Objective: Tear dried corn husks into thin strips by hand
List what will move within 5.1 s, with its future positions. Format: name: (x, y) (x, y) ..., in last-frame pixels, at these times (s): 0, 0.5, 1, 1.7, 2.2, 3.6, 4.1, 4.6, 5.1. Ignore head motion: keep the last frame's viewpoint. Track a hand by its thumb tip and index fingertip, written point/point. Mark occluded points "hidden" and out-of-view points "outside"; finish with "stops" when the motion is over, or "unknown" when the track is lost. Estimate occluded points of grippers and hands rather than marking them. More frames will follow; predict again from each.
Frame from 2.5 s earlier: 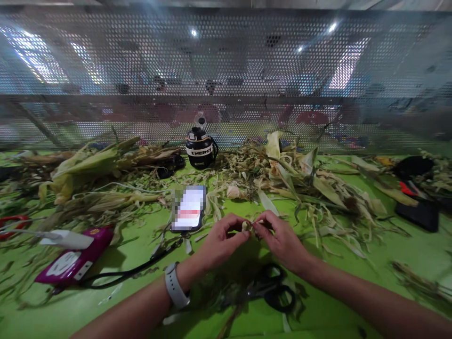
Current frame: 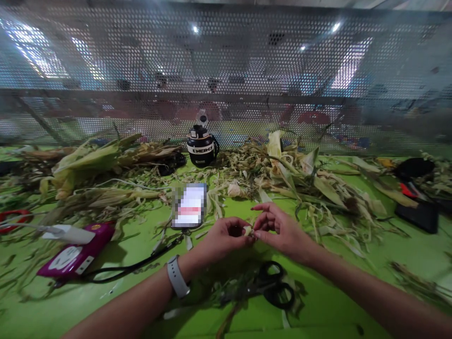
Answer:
knotted thin corn husk strips: (249, 230) (249, 239) (257, 246) (256, 232) (248, 222) (249, 217) (246, 214) (250, 220) (250, 224)
left hand: (257, 240)/(252, 234) (256, 247)/(251, 219) (265, 263)/(262, 266) (260, 240)/(257, 245) (253, 226)/(251, 233) (254, 223)/(248, 213) (245, 216)/(244, 212) (251, 223)/(251, 215) (256, 231)/(251, 225)
right hand: (256, 233)/(253, 212) (249, 242)/(253, 237) (250, 233)/(252, 236) (255, 216)/(262, 231) (262, 218)/(266, 227) (251, 226)/(251, 238) (251, 235)/(254, 242) (260, 218)/(264, 232) (257, 222)/(260, 234)

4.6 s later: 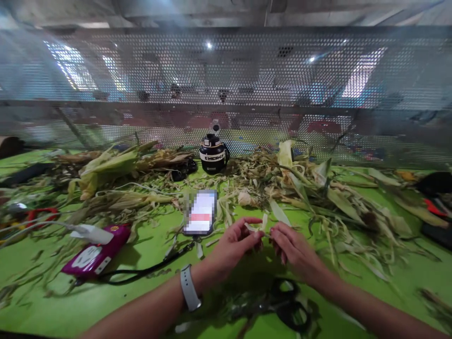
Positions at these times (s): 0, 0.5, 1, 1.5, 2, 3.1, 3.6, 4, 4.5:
knotted thin corn husk strips: (261, 231) (261, 235) (255, 230) (260, 239) (262, 255) (264, 243) (256, 224) (258, 228) (257, 229)
left hand: (264, 234)/(262, 225) (268, 243)/(262, 236) (261, 233)/(256, 231) (269, 247)/(266, 247) (274, 265)/(274, 265) (268, 244)/(266, 250) (256, 227)/(258, 226) (264, 235)/(259, 226) (261, 232)/(259, 227)
right hand: (272, 229)/(275, 244) (268, 233)/(272, 246) (269, 232)/(273, 245) (269, 235)/(277, 250) (263, 250)/(257, 240) (267, 233)/(276, 246) (286, 216)/(286, 231) (257, 248)/(257, 262) (257, 251)/(267, 269)

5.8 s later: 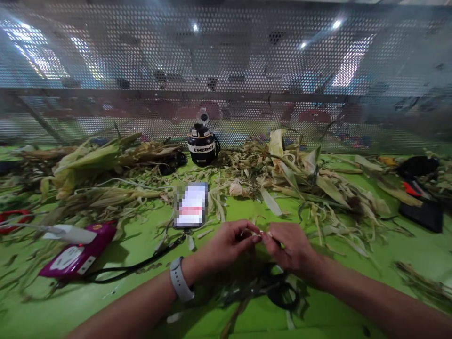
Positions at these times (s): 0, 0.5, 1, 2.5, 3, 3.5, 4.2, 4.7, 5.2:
knotted thin corn husk strips: (260, 234) (267, 231) (261, 236) (264, 245) (256, 245) (257, 245) (251, 225) (254, 234) (259, 243)
left hand: (261, 239)/(261, 239) (254, 233)/(259, 227) (254, 241)/(260, 234) unknown
right hand: (263, 234)/(275, 248) (278, 226)/(279, 242) (264, 222)/(266, 228) (258, 227)/(266, 233) (255, 225)/(267, 232) (258, 223)/(267, 230) (260, 221)/(266, 234) (260, 220)/(256, 219) (261, 219)/(258, 221)

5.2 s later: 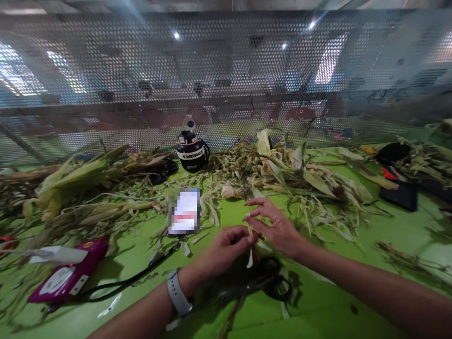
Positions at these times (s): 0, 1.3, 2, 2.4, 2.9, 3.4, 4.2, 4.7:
knotted thin corn husk strips: (251, 240) (240, 215) (240, 223) (240, 224) (242, 225) (244, 228) stops
small pale pointed husk leaf: (258, 194) (258, 194) (258, 194) (258, 194) (263, 199) (274, 176) hidden hidden
left hand: (258, 237)/(259, 246) (238, 218)/(244, 215) (249, 222)/(244, 218) (244, 222)/(240, 220) (246, 222)/(243, 223) (247, 224)/(245, 226) (247, 226)/(248, 226) (250, 228)/(248, 222)
right hand: (251, 217)/(249, 219) (240, 244)/(246, 250) (239, 247)/(249, 254) (241, 257)/(253, 265) (265, 210)/(265, 201) (278, 181)/(276, 182) (320, 166)/(311, 165) (273, 142)/(274, 145)

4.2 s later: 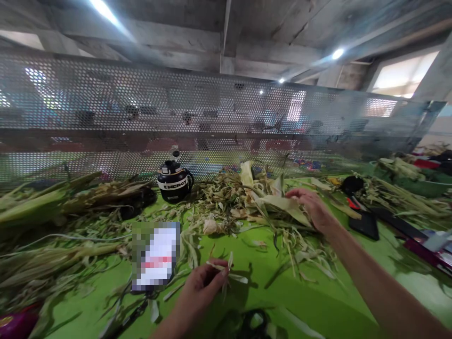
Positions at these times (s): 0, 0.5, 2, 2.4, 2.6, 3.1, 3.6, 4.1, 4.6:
bunch of corn husks on a stem: (251, 184) (251, 182) (253, 189) (251, 191) (242, 196) (244, 184) (256, 195) (247, 181) (247, 181)
wide pale corn husk sheet: hidden hidden (256, 170) (269, 176) (283, 158) (292, 154) (261, 176) (213, 204) (198, 225)
left hand: (230, 270)/(230, 269) (233, 272)/(231, 263) (265, 204)/(257, 182) (260, 211)/(257, 194) (248, 205)/(246, 199) (249, 191)/(246, 179) (255, 193)/(262, 181) (221, 204)/(221, 206) (203, 224)/(205, 223)
right hand: (296, 200)/(288, 198) (254, 174)/(256, 176) (262, 177)/(262, 182) (261, 179)/(262, 182) (278, 164)/(279, 170) (297, 149)/(297, 159) (266, 169)/(267, 173) (240, 221)/(246, 226) (245, 253)/(247, 254)

